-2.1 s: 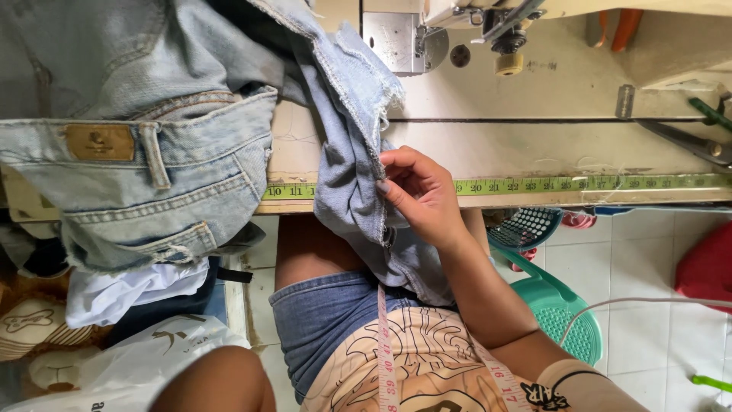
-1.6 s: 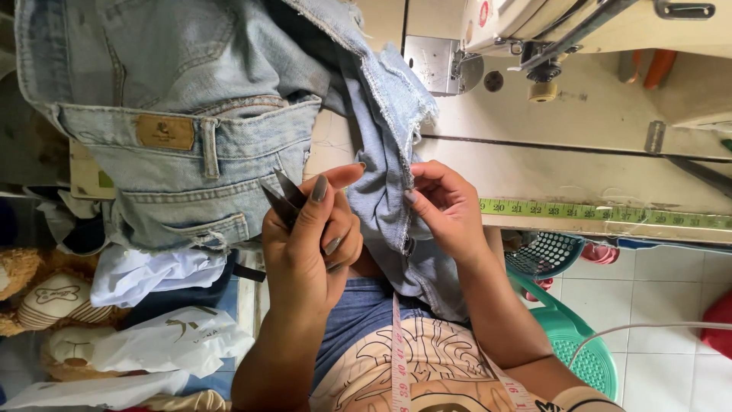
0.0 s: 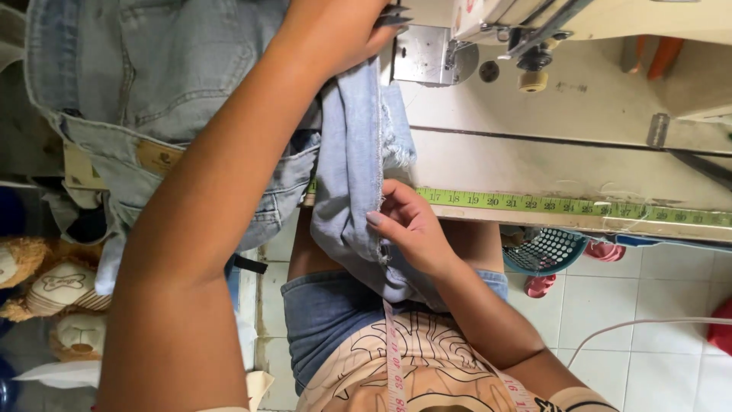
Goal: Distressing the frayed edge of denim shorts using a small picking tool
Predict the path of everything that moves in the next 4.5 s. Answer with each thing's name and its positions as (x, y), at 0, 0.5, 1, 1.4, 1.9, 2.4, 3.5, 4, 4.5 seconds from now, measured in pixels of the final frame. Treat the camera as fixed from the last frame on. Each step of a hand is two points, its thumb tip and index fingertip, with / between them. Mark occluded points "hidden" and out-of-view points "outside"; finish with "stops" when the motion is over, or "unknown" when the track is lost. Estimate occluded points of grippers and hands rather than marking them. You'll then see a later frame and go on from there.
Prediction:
light blue denim shorts: (303, 126) (250, 142) (253, 152) (253, 155) (254, 151) (251, 157) stops
small black thread snips: (387, 16) (347, 222) (345, 225) (343, 223) (351, 217) (331, 213) (342, 223) (345, 216) (338, 203)
left hand: (396, 30)/(381, 11) (335, 214)/(347, 205) (339, 221)/(349, 221) (337, 222)/(343, 225) (345, 217)/(349, 218) (321, 210)/(328, 208) (334, 223)/(344, 226) (337, 212)/(347, 220) (326, 188)/(338, 199)
right hand: (371, 214)/(365, 201) (362, 218)/(358, 202) (355, 227)/(352, 207) (353, 228)/(347, 211) (355, 228)/(350, 210) (354, 238)/(357, 220) (364, 222)/(365, 212) stops

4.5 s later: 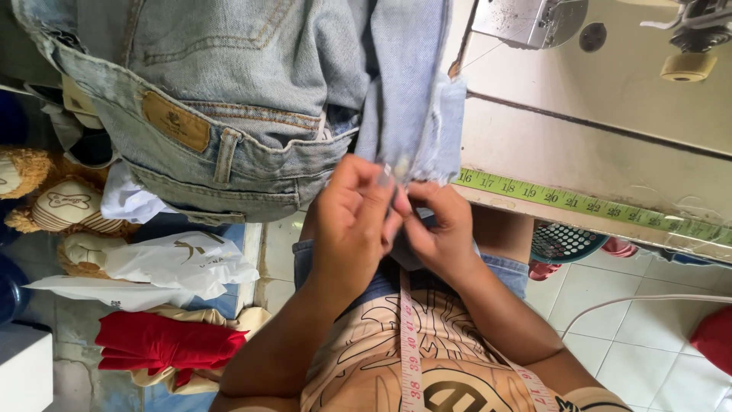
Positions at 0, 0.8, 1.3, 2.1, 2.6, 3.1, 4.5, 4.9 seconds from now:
small black thread snips: (392, 189) (395, 198) (396, 191) (386, 207) (396, 195) (395, 179) (395, 185) (403, 174)
left hand: (382, 170)/(391, 183) (385, 194)/(391, 210) (390, 180)/(397, 198) (378, 186)/(387, 206) (386, 174)/(397, 191) (382, 152)/(392, 171) (384, 174)/(389, 188) (393, 166)/(401, 179)
right hand: (401, 202)/(403, 192) (404, 207)/(413, 182) (403, 206)/(410, 185) (404, 205)/(409, 189) (404, 203)/(411, 183) (405, 192)/(410, 168) (422, 161)/(429, 140) (420, 152)/(425, 141)

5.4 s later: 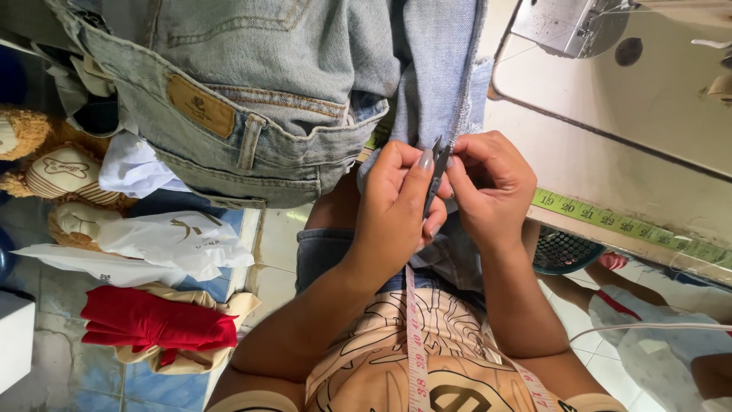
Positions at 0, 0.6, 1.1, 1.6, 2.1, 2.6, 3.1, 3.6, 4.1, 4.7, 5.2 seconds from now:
light blue denim shorts: (311, 100) (311, 101) (309, 105) (324, 104) (333, 105) (321, 110) (322, 110) (318, 114) (319, 119) (316, 126) (315, 128)
small black thread snips: (435, 176) (446, 143) (416, 114) (366, 145) (361, 163) (383, 165) (402, 172) (401, 208) (440, 207) stops
left hand: (427, 151)/(433, 165) (430, 129)/(436, 150) (417, 124)/(413, 116) (395, 147)/(402, 150) (393, 156)/(389, 163) (411, 151)/(402, 153) (443, 152)/(427, 154) (423, 211)/(410, 166) (435, 213)/(437, 203) (433, 210)/(439, 211) (429, 206)/(436, 216)
right hand: (447, 153)/(452, 147) (444, 157)/(448, 155) (457, 149)/(465, 135) (466, 141)/(468, 87) (504, 158)/(515, 156) (445, 184)/(445, 186) (439, 175)/(446, 173) (442, 179)/(454, 175) (456, 183)/(466, 180) (449, 189)/(456, 176) (446, 190)/(454, 177)

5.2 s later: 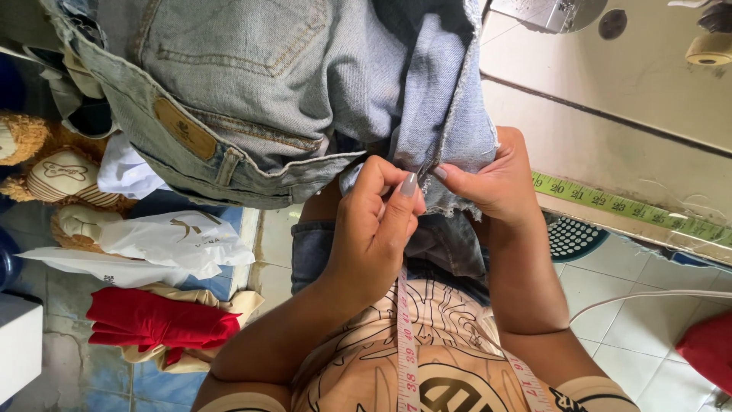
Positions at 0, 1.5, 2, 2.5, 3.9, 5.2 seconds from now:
light blue denim shorts: (295, 112) (307, 101) (321, 59) (354, 47) (339, 53) (339, 55)
small black thread snips: (419, 179) (140, 52) hidden hidden (441, 164) (442, 164)
left hand: (407, 183)/(416, 194) outside unknown
right hand: (430, 171)/(437, 157) (450, 148)/(452, 163) (445, 156)/(436, 153) (460, 138)/(454, 112) (447, 157)/(454, 144) (459, 143)/(458, 146)

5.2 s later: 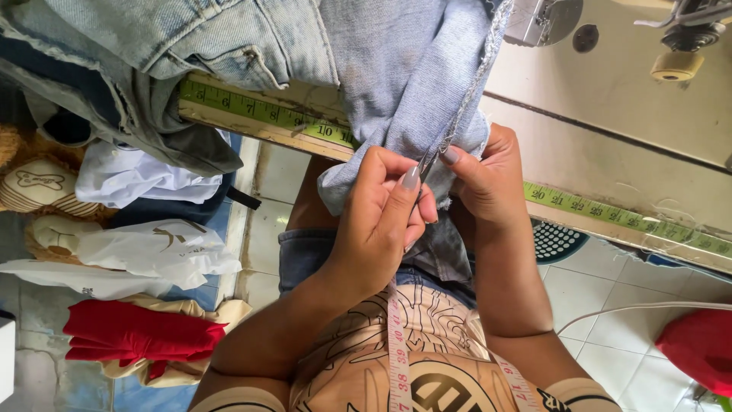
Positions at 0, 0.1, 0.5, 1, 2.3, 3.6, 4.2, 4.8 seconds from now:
small black thread snips: (423, 172) (425, 169) (418, 172) (374, 137) (437, 155) (421, 135) (436, 159) (439, 159)
left hand: (415, 176)/(414, 183) (415, 174)/(414, 182) (412, 158)/(411, 168) (372, 125)/(360, 126) (432, 157)/(425, 171) (413, 131)/(404, 128) (427, 151)/(435, 166) (429, 146)/(435, 167)
right hand: (439, 151)/(439, 154) (438, 151)/(437, 150) (431, 155)/(434, 154) (411, 164)/(418, 168) (446, 144)/(455, 157) (453, 155)/(442, 146) (444, 140)/(444, 140) (445, 145)/(443, 139)

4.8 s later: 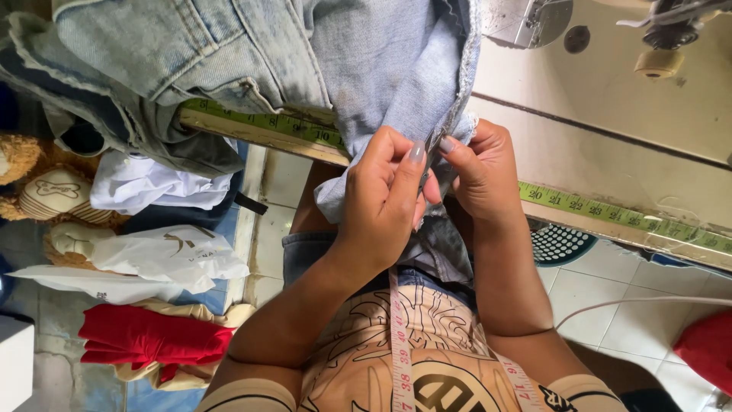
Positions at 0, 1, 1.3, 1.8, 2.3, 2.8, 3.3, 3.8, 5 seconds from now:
light blue denim shorts: (315, 78) (310, 70) (307, 61) (307, 63) (308, 62) (307, 62) (306, 60) (308, 61) (304, 69)
small black thread snips: (427, 160) (405, 141) (401, 153) (424, 159) (413, 153) (429, 135) (434, 134) (435, 120) (349, 99)
left hand: (416, 148)/(424, 168) (397, 115)/(399, 128) (390, 140)/(405, 127) (412, 162)/(421, 162) (407, 140)/(411, 162) (418, 130)/(417, 159) (423, 119)/(426, 151) (430, 80)/(433, 108) (376, 78)/(371, 96)
right hand: (436, 146)/(435, 141) (446, 139)/(438, 135) (434, 129)/(488, 117) (455, 125)/(453, 127) (436, 128)/(449, 129) (437, 127)/(438, 125) (436, 129)/(441, 131) (435, 126)/(442, 131) (481, 152)/(469, 171)

